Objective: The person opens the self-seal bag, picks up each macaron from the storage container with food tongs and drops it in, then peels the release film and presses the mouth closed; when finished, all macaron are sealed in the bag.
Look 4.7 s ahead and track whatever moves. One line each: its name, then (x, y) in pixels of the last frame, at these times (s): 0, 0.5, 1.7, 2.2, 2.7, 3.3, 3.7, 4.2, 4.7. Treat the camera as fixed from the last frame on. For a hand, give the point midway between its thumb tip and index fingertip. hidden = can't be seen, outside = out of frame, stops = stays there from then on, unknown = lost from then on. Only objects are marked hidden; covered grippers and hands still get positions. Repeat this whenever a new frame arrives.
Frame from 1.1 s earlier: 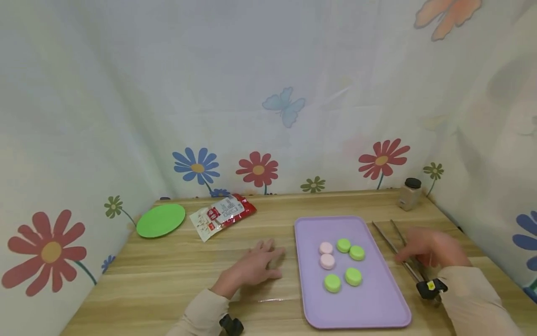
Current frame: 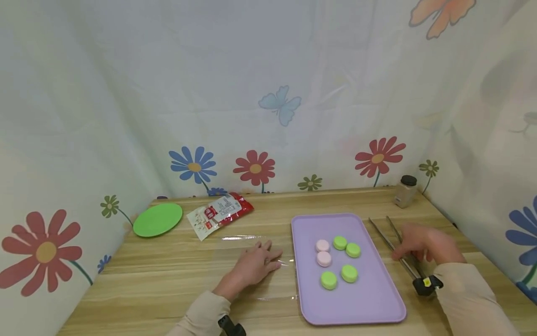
clear self-seal bag: (253, 268) (250, 265) (252, 261) stops
metal food tongs: (401, 252) (401, 252) (402, 250) (403, 245) (403, 218) (399, 245) (392, 241) (351, 239) (317, 244)
green macaron: (353, 250) (353, 250) (353, 250) (353, 250) (353, 250) (353, 250) (348, 243) (307, 240) (275, 245)
left hand: (276, 254) (276, 251) (269, 241) (268, 233) stops
right hand: (390, 250) (390, 250) (393, 248) (397, 246) (400, 227) (400, 245) (395, 241) (355, 242) (319, 244)

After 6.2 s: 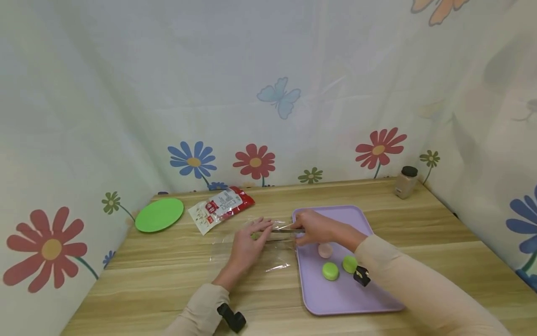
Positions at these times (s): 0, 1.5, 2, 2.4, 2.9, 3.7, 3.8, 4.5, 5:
metal food tongs: (290, 235) (279, 230) (280, 232) (280, 228) (280, 231) (297, 242) (302, 248) (354, 229) (380, 232)
green macaron: (255, 235) (237, 228) (237, 226) (238, 223) (235, 226) (231, 233) stops
right hand: (288, 234) (279, 232) (280, 236) (278, 230) (278, 233) (296, 241) (299, 247) (354, 231) (382, 231)

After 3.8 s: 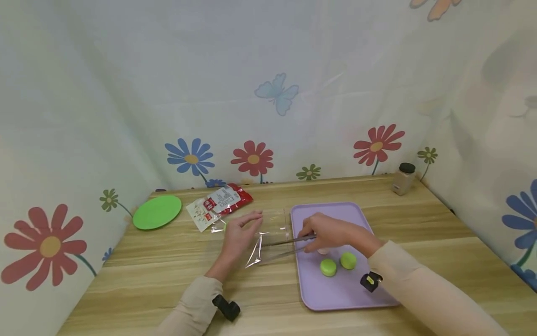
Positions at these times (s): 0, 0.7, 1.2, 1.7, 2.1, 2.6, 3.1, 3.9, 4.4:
metal food tongs: (300, 245) (350, 226) (377, 229) (352, 224) (312, 230) (288, 235) (273, 239) (269, 245) (274, 243)
green macaron: (336, 228) (336, 228) (336, 228) (310, 225) (272, 237) hidden hidden (229, 260) hidden
right hand: (296, 244) (351, 228) (378, 228) (353, 225) (313, 231) (286, 236) (273, 242) (270, 244) (276, 242)

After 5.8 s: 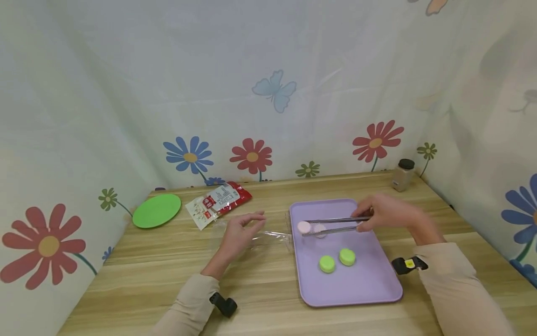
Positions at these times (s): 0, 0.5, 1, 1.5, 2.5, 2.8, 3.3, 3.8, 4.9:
metal food tongs: (344, 224) (296, 228) (271, 233) (275, 229) (357, 224) (366, 223) (369, 234) (364, 245) (284, 229)
pink macaron: (304, 227) (258, 235) hidden hidden hidden hidden hidden hidden hidden
green macaron: (326, 264) (326, 264) (326, 264) (326, 264) (326, 264) (326, 264) (326, 264) (327, 262) (244, 232)
right hand: (346, 226) (295, 230) (269, 234) (271, 231) (363, 230) (372, 227) (376, 233) (372, 242) (288, 231)

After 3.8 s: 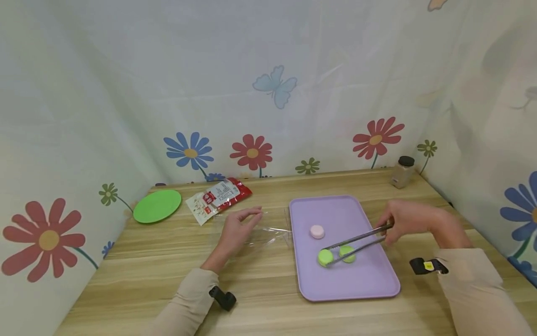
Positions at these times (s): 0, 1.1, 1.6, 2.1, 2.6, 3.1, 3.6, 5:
metal food tongs: (362, 242) (283, 225) (279, 227) (281, 231) (280, 222) (276, 229) (265, 231) (357, 226)
green macaron: (326, 258) (244, 228) (237, 234) (238, 235) (240, 227) (242, 223) (242, 223) hidden
left hand: (258, 212) (253, 208) (251, 207) (251, 207) (251, 207) (248, 206) (249, 207) (252, 209)
right hand: (371, 238) (287, 227) (284, 231) (284, 234) (283, 226) (278, 233) (271, 236) (368, 229)

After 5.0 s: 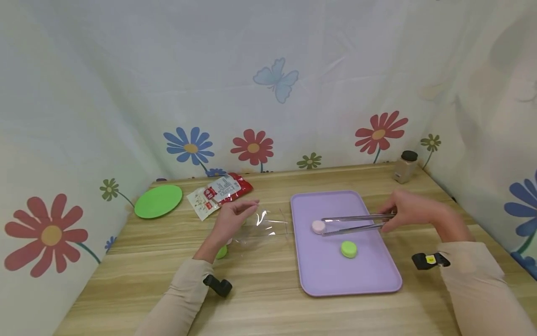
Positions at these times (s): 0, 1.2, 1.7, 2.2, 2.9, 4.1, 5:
metal food tongs: (359, 222) (277, 234) (315, 229) (383, 240) (383, 238) (278, 224) (346, 206)
pink macaron: (318, 226) (236, 245) stops
green macaron: (349, 249) (349, 249) (349, 249) (349, 249) (343, 244) (241, 232) (239, 233)
right hand: (370, 225) (286, 236) (323, 232) (394, 240) (392, 234) (283, 227) (352, 212)

